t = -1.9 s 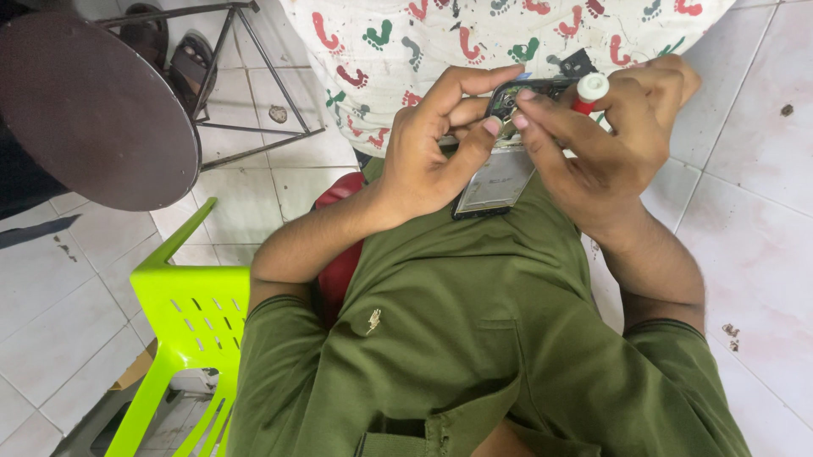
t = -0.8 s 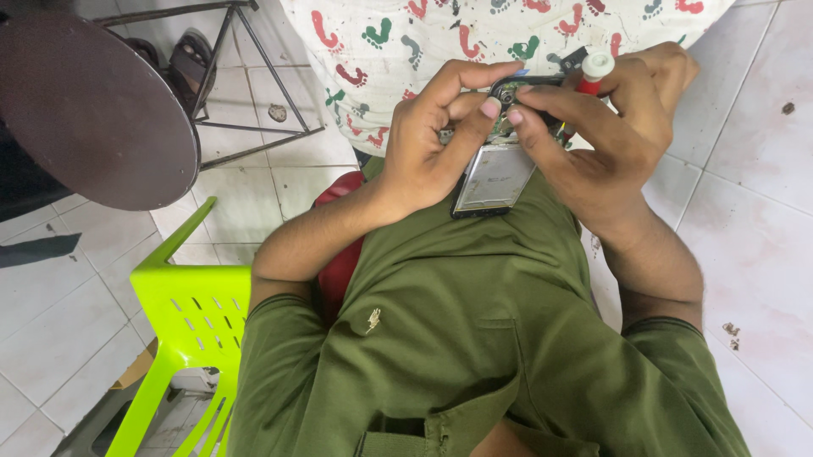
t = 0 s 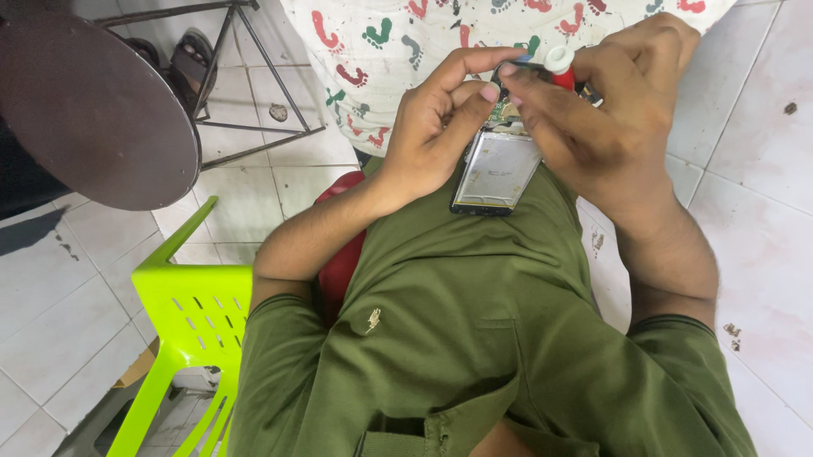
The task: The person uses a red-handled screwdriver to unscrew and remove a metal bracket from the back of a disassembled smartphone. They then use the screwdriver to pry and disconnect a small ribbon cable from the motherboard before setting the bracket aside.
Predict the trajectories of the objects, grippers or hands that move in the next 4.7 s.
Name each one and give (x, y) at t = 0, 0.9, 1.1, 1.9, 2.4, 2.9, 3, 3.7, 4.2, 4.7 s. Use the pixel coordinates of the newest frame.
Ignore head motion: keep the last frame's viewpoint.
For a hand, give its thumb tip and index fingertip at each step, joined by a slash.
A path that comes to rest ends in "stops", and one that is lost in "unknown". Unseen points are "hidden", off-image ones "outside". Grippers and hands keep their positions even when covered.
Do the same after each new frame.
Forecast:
red-handled screwdriver: (564, 80) (563, 46) (558, 40) (570, 23) (583, 51) (578, 70) (577, 73) (586, 57) (602, 95) (615, 172)
left hand: (491, 92)/(511, 60) (494, 100)/(506, 52) (491, 101)/(501, 52) (497, 102)/(512, 57) (495, 99)/(511, 54) (496, 98)/(512, 54) (498, 100)/(511, 55) (497, 99)/(509, 55) (499, 103)/(511, 57) (501, 114)/(515, 65)
right hand: (534, 108)/(522, 90) (557, 95)/(536, 80) (549, 90)/(533, 75) (541, 96)/(562, 74) (560, 97)/(551, 81) (554, 102)/(540, 90) (548, 104)/(541, 92) (554, 105)/(568, 89) (557, 111)/(577, 111) (558, 150)/(556, 169)

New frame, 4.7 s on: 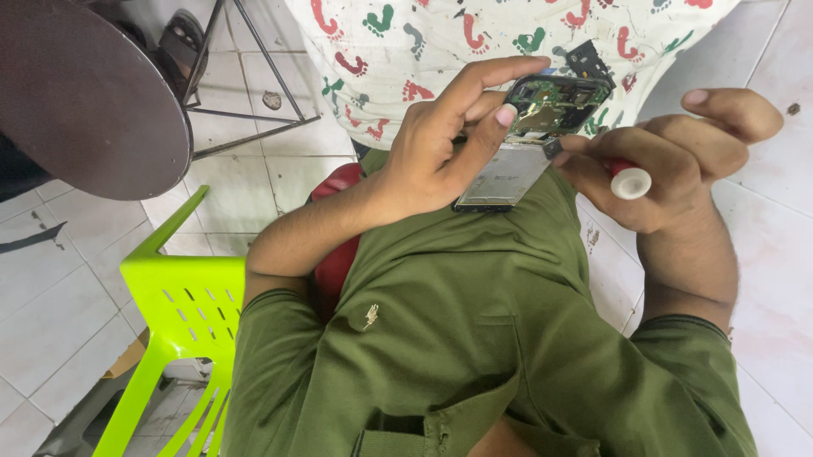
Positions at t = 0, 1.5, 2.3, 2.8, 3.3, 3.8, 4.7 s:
disassembled smartphone: (525, 143) (526, 149) (530, 148) (525, 151) (527, 154) (534, 158) (526, 155)
red-handled screwdriver: (621, 171) (603, 90) (609, 82) (608, 115) (617, 98) (608, 75) (596, 62)
left hand: (509, 110)/(526, 60) (505, 126)/(525, 71) (513, 124)/(529, 65) (514, 122)/(527, 68) (514, 130)/(533, 68) (519, 144)/(545, 83) (508, 124)/(520, 89)
right hand: (563, 148)/(562, 167) (563, 131)/(569, 116) (564, 117)/(574, 96) (538, 119)/(555, 112) (544, 122)/(558, 109) (549, 127)/(568, 96) (535, 124)/(557, 99)

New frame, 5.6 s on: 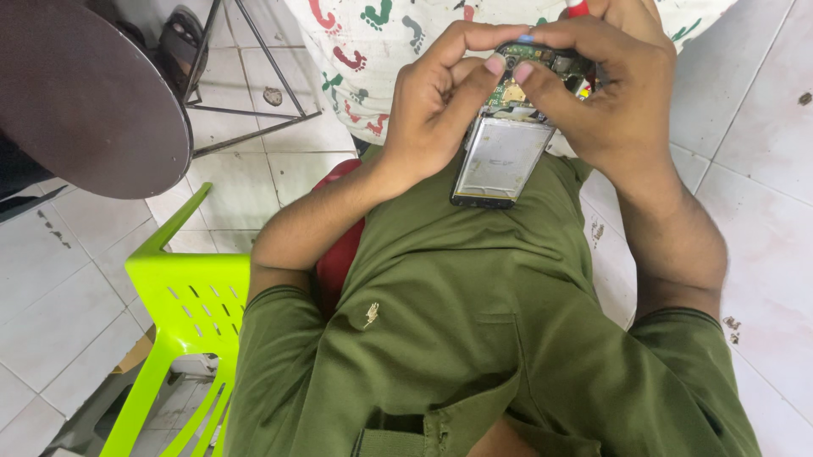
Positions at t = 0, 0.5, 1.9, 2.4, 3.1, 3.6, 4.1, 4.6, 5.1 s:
disassembled smartphone: (514, 124) (512, 121) (519, 120) (523, 127) (525, 133) (524, 132) (524, 132) (527, 140) (534, 154)
red-handled screwdriver: (578, 10) hidden (704, 7) (629, 37) (626, 69) (632, 65) (631, 62) (636, 79) (633, 77)
black motherboard cover bracket with QR label: (577, 44) (577, 44) (659, 29) (585, 87) (574, 87) (574, 88) (568, 87) (568, 101) (573, 124)
left hand: (494, 63)/(515, 33) (491, 57)/(513, 25) (490, 76)/(516, 24) (489, 84)/(526, 32) (514, 90)/(530, 31) (514, 90)/(526, 39) (512, 86)/(528, 32) (504, 102)/(526, 60) (507, 119)/(528, 88)
right hand: (528, 73)/(544, 48) (585, 30)/(606, 5) (659, 24)/(656, 27) (602, 94)/(584, 48) (576, 88)/(577, 43) (578, 82)/(581, 43) (578, 75)/(588, 44) (567, 98)/(605, 78) (593, 123)/(594, 101)

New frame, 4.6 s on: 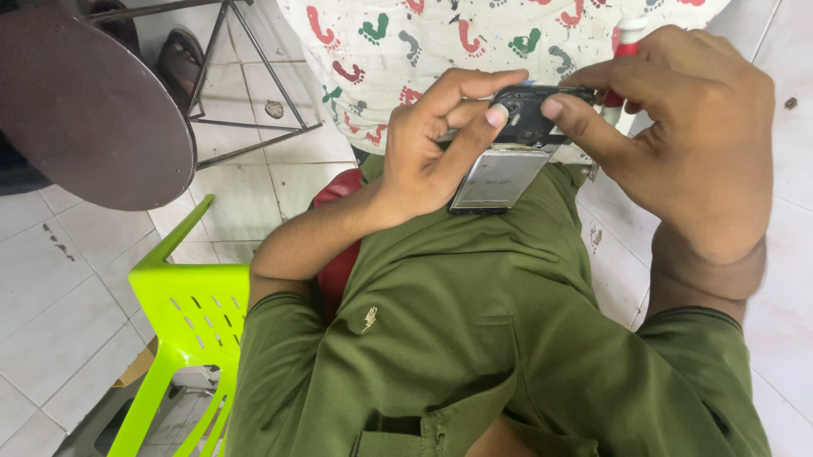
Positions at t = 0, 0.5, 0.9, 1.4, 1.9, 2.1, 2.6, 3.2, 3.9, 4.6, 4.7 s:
disassembled smartphone: (516, 150) (523, 163) (528, 176) (530, 168) (547, 167) (548, 166) (541, 159) (530, 133) stops
red-handled screwdriver: (615, 91) (613, 90) (614, 101) (617, 85) (628, 89) (612, 92) (616, 66) (684, 72) (670, 95) (679, 116) (680, 116)
black motherboard cover bracket with QR label: (539, 116) (545, 136) (550, 154) (550, 138) (579, 151) (580, 151) (574, 126) (561, 83) (549, 84) stops
left hand: (493, 114)/(512, 76) (496, 131)/(515, 101) (508, 149)/(523, 115) (516, 153)/(531, 100) (536, 175)/(562, 126) (541, 175)/(564, 130) (537, 139)/(550, 95) (516, 99)/(542, 82) (528, 124)/(524, 112) stops
right hand: (553, 110)/(586, 91) (577, 133)/(579, 112) (561, 148)/(578, 138) (562, 122)/(582, 123) (554, 159)/(591, 124) (558, 163)/(591, 142) (562, 124)/(597, 118) (681, 82)/(782, 47) (660, 106)/(796, 77) (671, 124)/(804, 112) (674, 126)/outside

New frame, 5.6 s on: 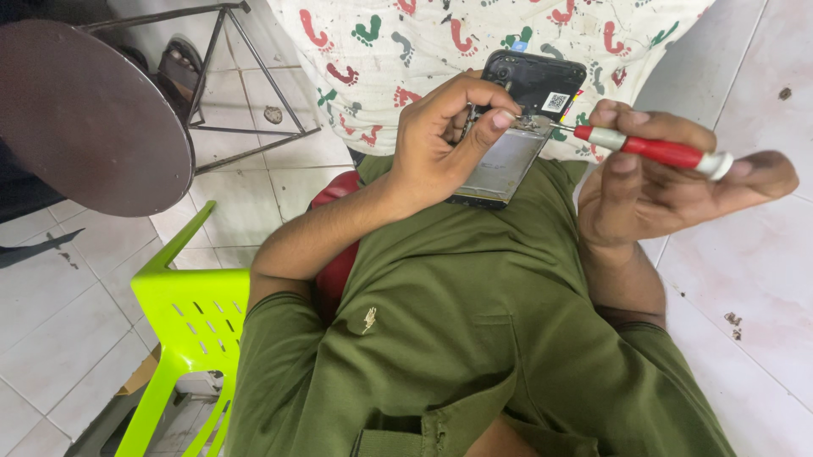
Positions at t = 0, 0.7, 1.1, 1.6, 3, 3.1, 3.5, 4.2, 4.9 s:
red-handled screwdriver: (636, 146) (629, 139) (612, 116) (599, 122) (599, 138) (600, 138) (670, 106) (646, 107) (640, 113)
left hand: (505, 113)/(507, 109) (500, 112)/(497, 52) (506, 113)/(493, 55) (508, 110)/(497, 53) (514, 118)/(503, 62) (510, 117)/(503, 62) (501, 108)/(505, 39) (516, 128)/(516, 104) (510, 132)/(516, 106)
right hand: (627, 147)/(741, 159) (608, 144)/(716, 165) (583, 118)/(669, 105) (567, 119)/(629, 77) (555, 121)/(646, 129) (556, 120)/(654, 143) (627, 108)/(762, 88) (626, 104)/(742, 95) (615, 120)/(725, 97)

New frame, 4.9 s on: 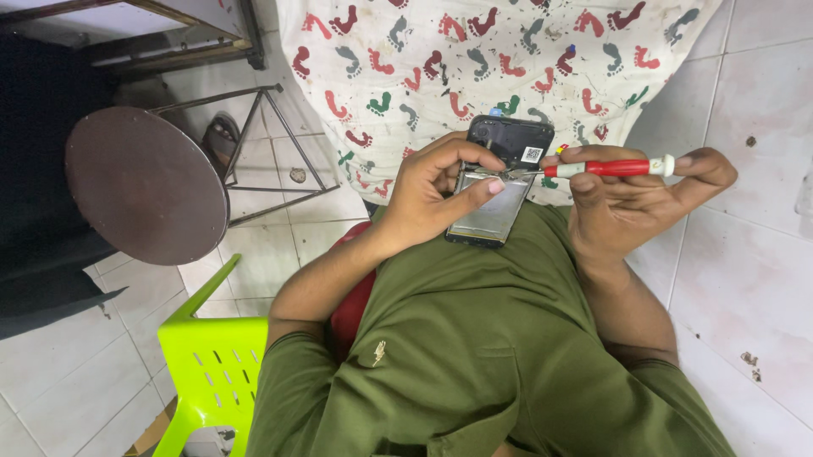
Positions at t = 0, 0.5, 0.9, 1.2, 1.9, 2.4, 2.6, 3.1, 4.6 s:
red-handled screwdriver: (597, 169) (599, 177) (608, 191) (592, 201) (588, 191) (585, 196) (575, 194) (542, 198) (537, 199)
left hand: (493, 185)/(496, 165) (492, 185)/(494, 174) (489, 179)/(493, 173) (490, 176)/(492, 171) (490, 171)/(494, 164) (481, 168)/(501, 139) (481, 169)/(502, 138) (480, 167)/(494, 140) (474, 163)/(476, 109)
right hand: (577, 175)/(662, 155) (583, 180)/(668, 175) (586, 189)/(667, 187) (575, 194)/(645, 180) (565, 188)/(634, 175) (566, 191)/(656, 208) (561, 193)/(619, 180) (522, 192)/(578, 182) (508, 192)/(588, 214)

